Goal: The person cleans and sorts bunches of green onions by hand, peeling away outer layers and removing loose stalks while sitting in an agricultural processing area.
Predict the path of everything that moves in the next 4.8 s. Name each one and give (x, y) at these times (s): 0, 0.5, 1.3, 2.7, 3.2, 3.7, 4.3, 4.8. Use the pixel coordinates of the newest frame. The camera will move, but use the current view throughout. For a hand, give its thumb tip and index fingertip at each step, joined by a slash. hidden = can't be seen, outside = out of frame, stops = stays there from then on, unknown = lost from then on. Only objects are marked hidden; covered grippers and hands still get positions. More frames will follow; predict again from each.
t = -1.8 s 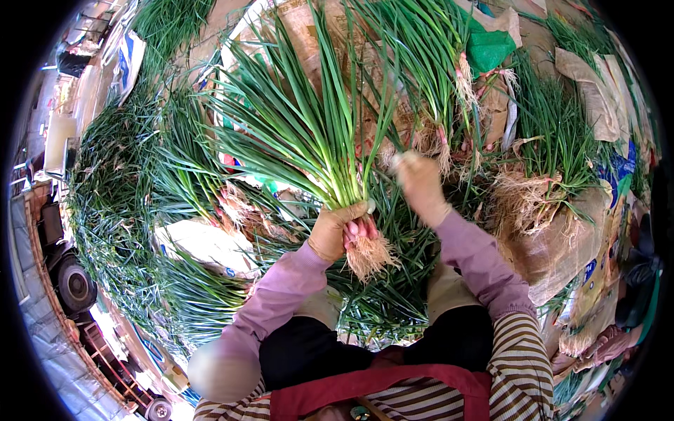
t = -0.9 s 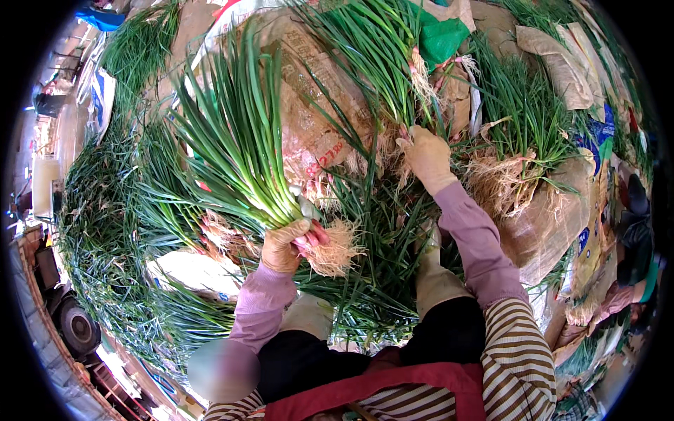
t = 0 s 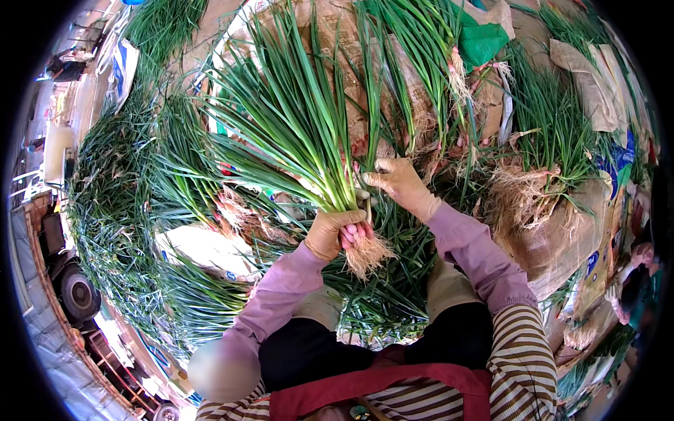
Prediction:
large bunch of cleaned green onions: (311, 153) (294, 148) (291, 144) (311, 145) (326, 139) (273, 131) (289, 141) (308, 149)
left hand: (363, 207)/(365, 220) (341, 210)/(342, 196) (335, 201)/(340, 202) (363, 216)/(363, 199) (360, 213)/(364, 218) (325, 208)/(335, 180) (341, 203)/(350, 190) (356, 198)/(369, 201)
right hand: (366, 180)/(370, 178) (413, 209)/(422, 202) (403, 157)/(416, 164) (466, 134)/(470, 123) (375, 210)/(379, 207) (448, 75)/(458, 74) (410, 107)/(416, 110) (361, 166)/(367, 176)

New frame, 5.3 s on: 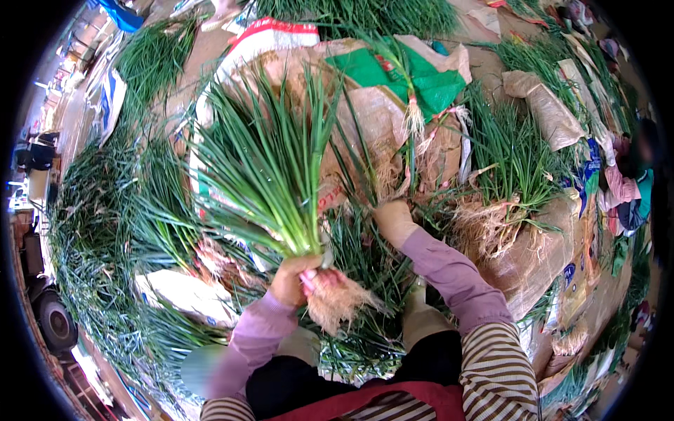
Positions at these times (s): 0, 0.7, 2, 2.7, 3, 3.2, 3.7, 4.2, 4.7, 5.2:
large bunch of cleaned green onions: (279, 200) (283, 201) (293, 202) (223, 228) (210, 231) (206, 240) (122, 320) (154, 381) (204, 381) (181, 418)
single green onion with pale roots: (409, 84) (348, 182) hidden hidden hidden hidden hidden hidden hidden hidden
left hand: (315, 255)/(327, 250) (329, 253)/(336, 231) (333, 261)/(335, 268) (224, 292)/(235, 275) (212, 295)/(222, 280) (206, 296)/(216, 282) (149, 345)/(152, 334) (182, 387)/(185, 380) (223, 378)/(224, 372) (198, 415)/(196, 409)
right hand: (380, 219)/(382, 218) (361, 251)/(363, 242) (343, 253)/(350, 255) (311, 333)/(308, 319) (366, 231)/(360, 207) (270, 253)/(253, 214) (355, 290)/(337, 282) (360, 281)/(349, 265) (361, 279)/(351, 263) (364, 278)/(355, 263)

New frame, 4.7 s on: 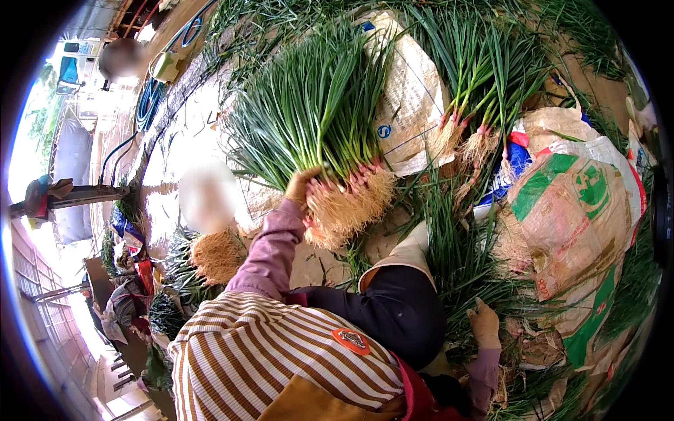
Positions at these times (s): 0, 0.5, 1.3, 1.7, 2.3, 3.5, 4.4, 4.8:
large bunch of cleaned green onions: (300, 137) (222, 114) (331, 131) (230, 166) stops
tan woven sack with green print: (569, 226) (569, 226) (569, 226) (569, 226) (579, 251) hidden hidden hidden
heap of loose onion leaves: (463, 258) (463, 258) (463, 258) (463, 258) (463, 258) (463, 258) (463, 258) (431, 283)
left hand: (320, 167)/(329, 166) (245, 142)/(253, 135) (323, 162)/(336, 170) (299, 162)/(318, 170) (317, 161)/(297, 175) (384, 161)/(386, 143) (407, 303)/(402, 298) (421, 310)/(418, 313)
right hand: (471, 312)/(481, 299) (471, 314)/(479, 301) (466, 315)/(475, 304) (507, 298)/(518, 289) (593, 304)/(597, 294) (398, 392)/(402, 391) (487, 294)/(505, 299) (448, 304)/(471, 299)

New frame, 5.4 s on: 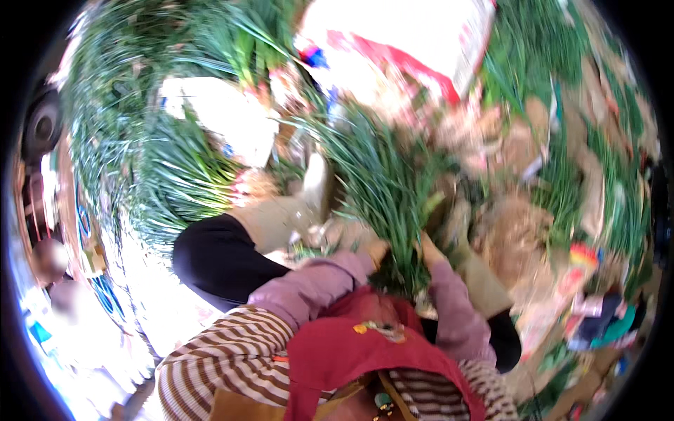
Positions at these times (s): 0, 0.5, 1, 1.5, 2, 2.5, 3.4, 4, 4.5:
heap of loose onion leaves: (384, 189) (260, 62) hidden hidden hidden hidden hidden hidden hidden
white woven sack with red trim: (405, 37) (405, 37) (405, 37) (405, 37) (405, 37) (405, 37) (403, 9) (497, 74) (553, 81)
large bundle of uncleaned green onions: (379, 89) (379, 89) (379, 89) (379, 89) (379, 89) (379, 89) (379, 89) (379, 89) (468, 50)
left hand: (393, 241)/(396, 244) (225, 97)/(245, 72) (83, 174)/(80, 171) (191, 132)/(200, 127) (217, 151)/(227, 144) (229, 164)/(235, 159) (290, 112)/(294, 113) (337, 22)/(310, 18) (426, 80)/(417, 71)
right hand: (397, 240)/(395, 233) (251, 44)/(270, 19) (335, 36)/(354, 36) unknown

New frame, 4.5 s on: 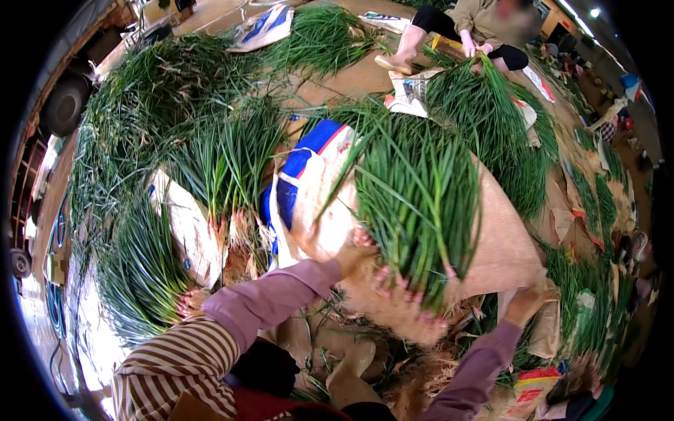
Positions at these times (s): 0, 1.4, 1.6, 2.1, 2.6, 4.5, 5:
white woven sack with red trim: (500, 242) (512, 258) stops
large bundle of uncleaned green onions: (413, 221) (433, 226) (455, 215) (413, 226) stops
left hand: (373, 247)/(370, 235) (416, 232)/(411, 243) (426, 256)/(426, 268) (344, 257)/(345, 258) (343, 285)/(349, 272) (330, 305)/(329, 305) (322, 298)/(326, 312)
right hand: (537, 274)/(538, 267) (439, 279)/(454, 269) (486, 276)/(489, 267) (441, 280)/(447, 274) (449, 291)/(458, 288) (358, 285)/(354, 283) (335, 303)/(332, 304)

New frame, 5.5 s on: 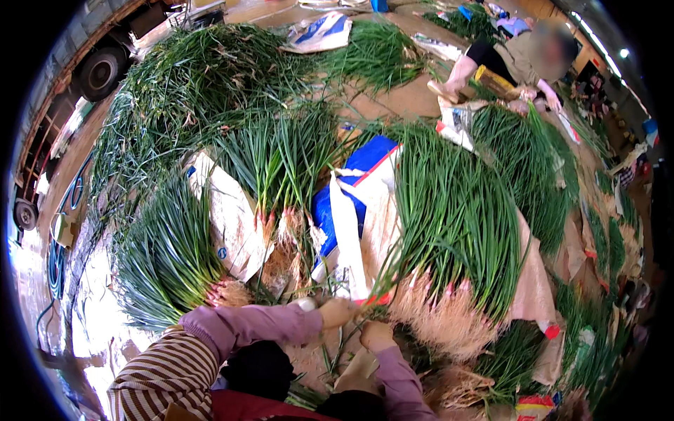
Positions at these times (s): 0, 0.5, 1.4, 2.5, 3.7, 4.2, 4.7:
small bunch of green onions: (381, 282) (378, 284) (368, 243) (368, 270) (333, 242) (347, 265) (341, 240)
left hand: (362, 310)/(366, 307) (366, 306)/(368, 309) (343, 263)/(346, 260) (371, 299)/(368, 300) (346, 259)/(355, 264) (358, 290)/(355, 294) (356, 273)/(356, 274)
right hand: (364, 332)/(365, 331) (375, 309)/(371, 305) (353, 340)/(354, 337) (387, 318)/(387, 321) (409, 258)/(417, 262) (365, 289)/(368, 294) (404, 259)/(403, 263)

